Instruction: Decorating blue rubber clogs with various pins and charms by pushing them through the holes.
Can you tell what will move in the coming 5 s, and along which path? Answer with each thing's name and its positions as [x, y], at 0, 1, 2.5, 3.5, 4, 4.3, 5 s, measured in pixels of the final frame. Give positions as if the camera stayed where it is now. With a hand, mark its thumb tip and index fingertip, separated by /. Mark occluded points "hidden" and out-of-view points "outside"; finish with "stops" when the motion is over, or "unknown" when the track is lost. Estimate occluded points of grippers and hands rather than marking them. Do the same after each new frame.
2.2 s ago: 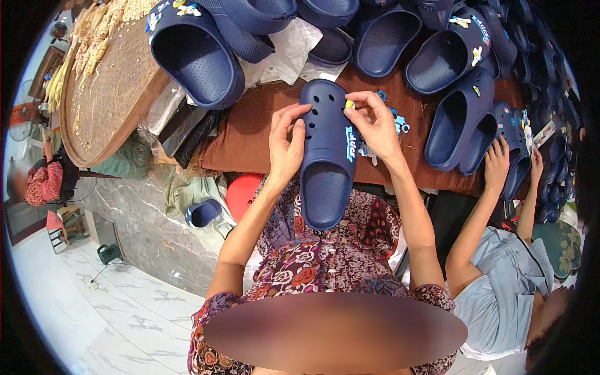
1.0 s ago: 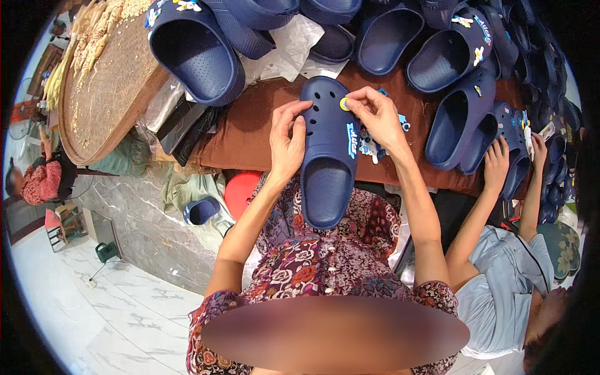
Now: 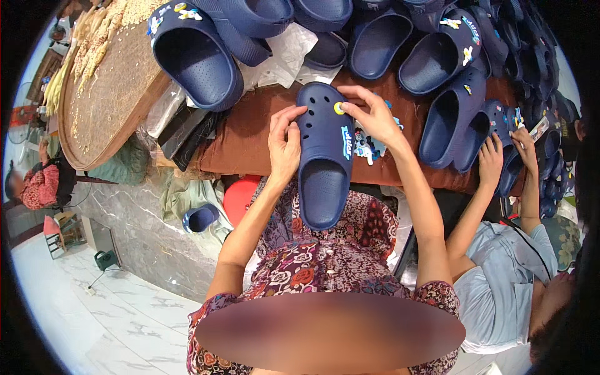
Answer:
blue flower charm: hidden [386, 106] hidden [373, 96] [342, 92] [316, 91] [319, 100]
left hand: [293, 123]/[304, 110] [298, 128]/[296, 108] [329, 99]/[319, 81] [295, 96]/[296, 84] [307, 98]/[304, 85] [315, 100]/[312, 91] [314, 96]/[302, 81]
right hand: [341, 107]/[338, 92] [390, 106]/[394, 99] [346, 105]/[343, 92] [372, 100]/[377, 91] [350, 90]/[343, 85] [323, 94]/[320, 88] [333, 95]/[335, 85]

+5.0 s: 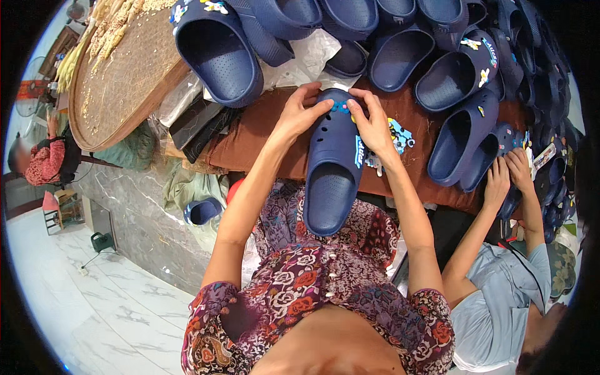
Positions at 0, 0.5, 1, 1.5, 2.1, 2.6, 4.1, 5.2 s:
left hand: [330, 102]/[319, 85] [333, 103]/[332, 85] [327, 102]/[325, 86] [309, 112]/[313, 100] [310, 113]/[313, 100] [324, 115]/[319, 98] [321, 116]/[313, 95] [308, 134]/[310, 119]
right hand: [349, 103]/[351, 93] [349, 103]/[352, 92] [406, 136]/[403, 125] [395, 134]/[398, 123] [362, 120]/[363, 114] [338, 129]/[335, 118] [399, 137]/[402, 125] [388, 136]/[390, 124]

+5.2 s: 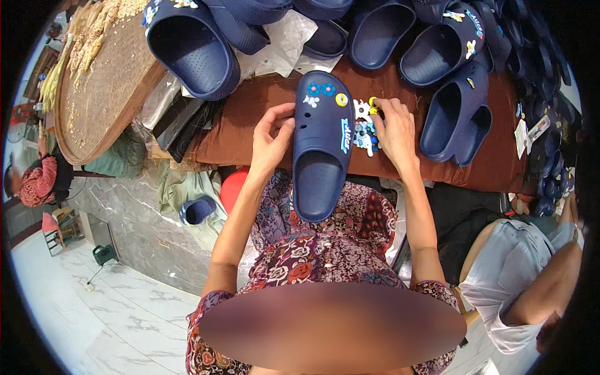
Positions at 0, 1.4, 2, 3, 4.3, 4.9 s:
round yellow charm: [374, 111] [309, 108] [306, 113] stops
left hand: [292, 120]/[293, 105] [310, 109]/[308, 104] [306, 108]/[304, 107] [307, 106]/[306, 105] [288, 123]/[291, 120] [289, 123]/[293, 119]
right hand: [376, 115]/[376, 103] [321, 108]/[321, 103] [331, 123]/[329, 116] [336, 123]/[332, 117] [384, 110]/[385, 104] [386, 105]/[386, 101]

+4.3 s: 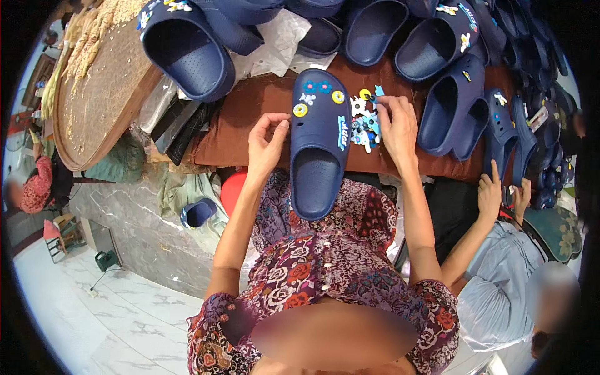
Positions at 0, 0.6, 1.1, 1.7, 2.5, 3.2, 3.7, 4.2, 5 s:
navy clog with lettering charm: [319, 142] [318, 141] [314, 143] [309, 144] [313, 145] [317, 142] [324, 143] [319, 138] [503, 28]
round yellow charm: [338, 97] [338, 97] [338, 97] [338, 97] [338, 97] [338, 97] [344, 98] [333, 85] hidden
blue flower charm: [324, 87] [324, 87] [324, 87] [324, 87] [324, 87] [324, 87] [327, 89] [311, 78] hidden
blue flower charm: [310, 86] [310, 86] [310, 86] [310, 86] [310, 86] [310, 86] [312, 87] [293, 78] hidden
small white bunny charm: [307, 98] [307, 98] [307, 98] [307, 98] [307, 98] [307, 98] [310, 99] [293, 93] outside
round yellow charm: [300, 110] [300, 110] [300, 110] [300, 110] [300, 110] [300, 110] [304, 112] [287, 107] outside
small pink and grey charm: hidden [380, 101] [309, 119] [306, 120] [309, 124] [306, 124] [301, 125] [285, 122] outside
left hand: [286, 122]/[289, 119] [287, 122]/[291, 118] [288, 117]/[291, 113] [299, 118]/[300, 118] [306, 120]/[299, 120] [302, 124]/[295, 123] [313, 169]/[285, 124] [293, 163]/[281, 123] [290, 130]/[296, 120]
right hand: [382, 107]/[383, 100] [384, 102]/[384, 97] [314, 113]/[313, 108] [317, 116]/[317, 111] [331, 126]/[328, 121] [345, 155]/[350, 139] [339, 179]/[352, 159] [318, 201]/[340, 169] [483, 78]/[479, 73]

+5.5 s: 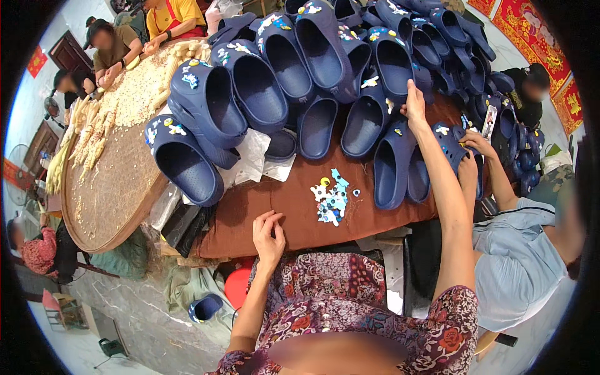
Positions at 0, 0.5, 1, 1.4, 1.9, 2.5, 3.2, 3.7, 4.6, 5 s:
navy clog with small bee charm: [394, 161] [394, 161] [391, 167] [323, 213] [296, 233] stops
round yellow charm: [325, 181] [325, 181] [325, 181] [325, 181] [325, 181] [325, 181] [325, 181] [325, 180] [305, 207] [306, 206]
left hand: [275, 224]/[279, 215] [276, 225]/[280, 214] [276, 224]/[279, 215] [272, 219]/[275, 211] [263, 223]/[264, 213] [270, 219]/[270, 208] stops
right hand: [408, 79]/[404, 88] [388, 161]/[407, 143] [398, 178]/[402, 152] [352, 231]/[349, 203] [319, 247]/[316, 222] [312, 218]/[310, 210] [319, 205]/[314, 200] [329, 183]/[324, 176] [312, 210]/[308, 205] [309, 204]/[305, 201]

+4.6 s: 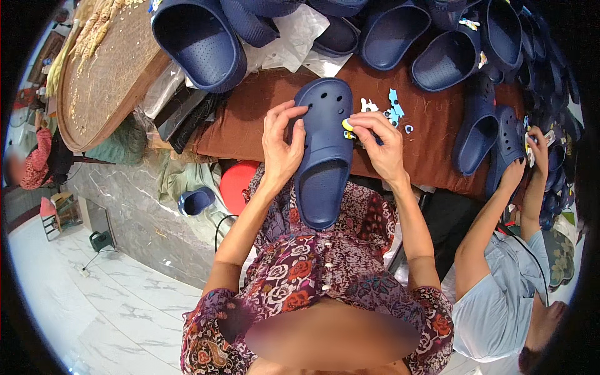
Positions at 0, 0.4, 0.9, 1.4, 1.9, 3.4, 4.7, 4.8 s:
left hand: [299, 123]/[303, 110] [299, 122]/[304, 108] [300, 123]/[306, 111] [300, 123]/[307, 109] [298, 123]/[292, 100] stops
right hand: [354, 130]/[351, 122] [352, 122]/[348, 116] [356, 128]/[346, 117] [353, 128]/[345, 115] [347, 122]/[354, 98] [351, 122]/[348, 115] [401, 116]/[406, 111] [397, 106]/[403, 101]

